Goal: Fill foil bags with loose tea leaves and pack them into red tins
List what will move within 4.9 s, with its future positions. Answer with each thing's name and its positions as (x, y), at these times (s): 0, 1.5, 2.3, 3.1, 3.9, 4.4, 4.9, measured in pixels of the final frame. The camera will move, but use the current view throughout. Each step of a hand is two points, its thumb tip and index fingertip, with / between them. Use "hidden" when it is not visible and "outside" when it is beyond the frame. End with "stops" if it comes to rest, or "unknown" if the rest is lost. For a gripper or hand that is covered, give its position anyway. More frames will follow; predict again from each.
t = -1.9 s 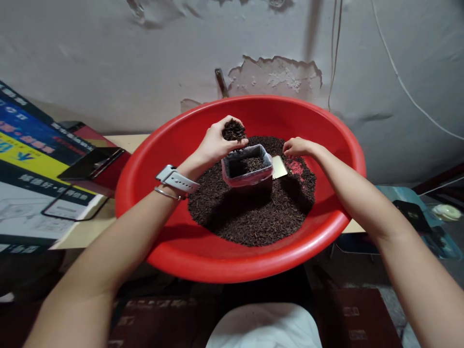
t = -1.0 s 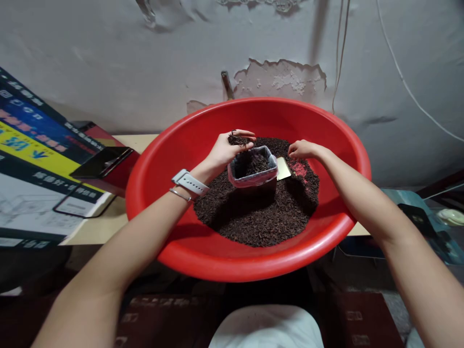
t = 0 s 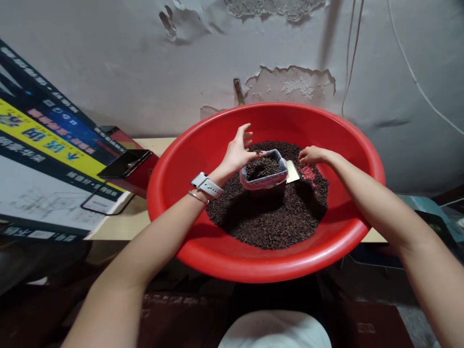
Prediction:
handful of tea leaves: hidden hidden hidden (284, 164) (260, 144) stops
left hand: (267, 155)/(256, 128) (282, 241)/(310, 219) (275, 248)/(296, 222) (291, 183)/(295, 160) (272, 158)/(268, 143) (272, 158)/(267, 144) (273, 154)/(269, 143)
right hand: (301, 161)/(298, 163) (301, 163)/(299, 165) (313, 164)/(309, 159) (323, 173)/(308, 164) (314, 175)/(302, 165) (315, 178)/(303, 167) (316, 179)/(303, 167)

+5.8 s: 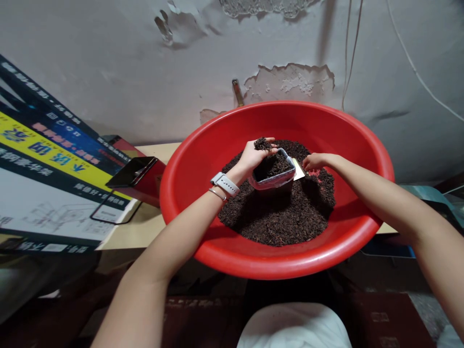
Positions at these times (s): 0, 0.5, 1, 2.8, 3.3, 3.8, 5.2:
left hand: (279, 151)/(276, 140) (278, 152)/(274, 132) (282, 149)/(281, 141) (274, 168)/(276, 172) (273, 156)/(277, 155) (274, 164)/(277, 163) (259, 152)/(256, 156)
right hand: (328, 174)/(320, 174) (328, 170)/(320, 171) (324, 167)/(315, 163) unknown

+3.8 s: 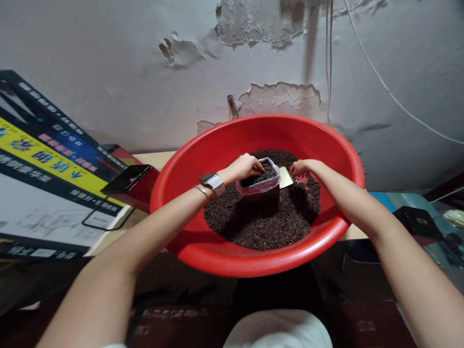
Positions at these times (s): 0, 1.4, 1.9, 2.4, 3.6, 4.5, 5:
translucent plastic liner bag: (259, 178) (259, 178) (259, 178) (259, 178) (255, 161) (257, 155) (255, 147)
left hand: (261, 173)/(264, 172) (247, 161)/(245, 165) (231, 147)/(232, 150) (237, 157)/(236, 163) (233, 154)/(232, 153) unknown

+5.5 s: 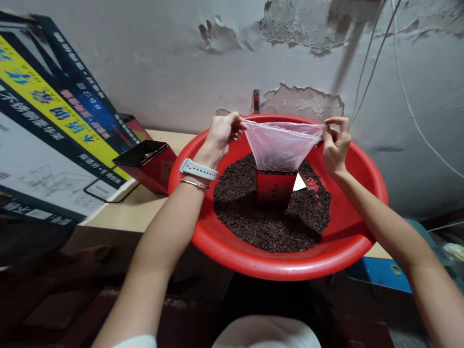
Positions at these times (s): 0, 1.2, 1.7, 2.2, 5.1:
translucent plastic liner bag: (281, 145) (283, 157) (283, 157) (283, 157) (281, 167)
left hand: (242, 122)/(245, 130) (261, 145)/(257, 136) (257, 134)/(258, 134) (251, 126)/(250, 122) (284, 170)/(281, 168)
right hand: (323, 127)/(318, 119) (262, 220)/(265, 214) (276, 253)/(259, 223) (269, 234)/(261, 218) (278, 162)/(273, 163)

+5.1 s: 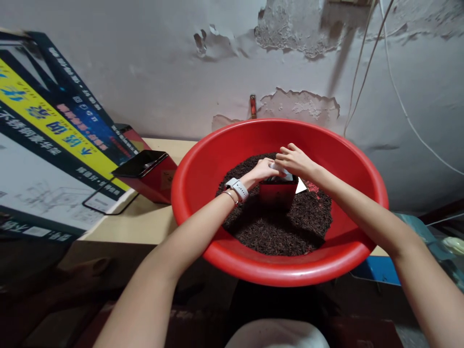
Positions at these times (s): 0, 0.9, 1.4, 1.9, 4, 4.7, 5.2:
translucent plastic liner bag: (281, 172) (289, 175) (288, 179) (286, 180) hidden hidden hidden
black tin lid with gold underside: (300, 185) (300, 185) (300, 185) (296, 174) (275, 176) stops
left hand: (285, 174)/(281, 172) (287, 168)/(282, 178) (290, 176)/(285, 171) (289, 171)/(287, 167) (274, 175)/(266, 169) (275, 176)/(270, 172) (277, 180)/(275, 179)
right hand: (279, 167)/(274, 168) (306, 149)/(301, 158) (307, 195)/(305, 188) (296, 171)/(295, 170) unknown

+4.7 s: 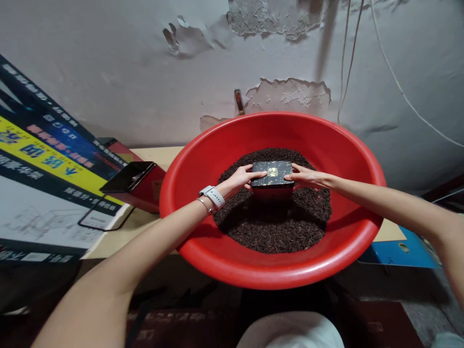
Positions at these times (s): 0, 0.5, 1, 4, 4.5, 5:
red tea tin: (273, 188) (273, 187) (272, 188) outside hidden hidden
black tin lid with gold underside: (272, 173) (272, 171) (272, 173) (420, 225) hidden hidden
left hand: (268, 173)/(264, 169) (270, 177)/(269, 176) (270, 182)/(271, 173) outside outside/(61, 265) (132, 192)/(131, 187)
right hand: (284, 180)/(278, 167) (283, 180)/(280, 167) (285, 182)/(279, 164) (449, 236)/outside (359, 207)/(348, 193) (123, 207)/(125, 207)

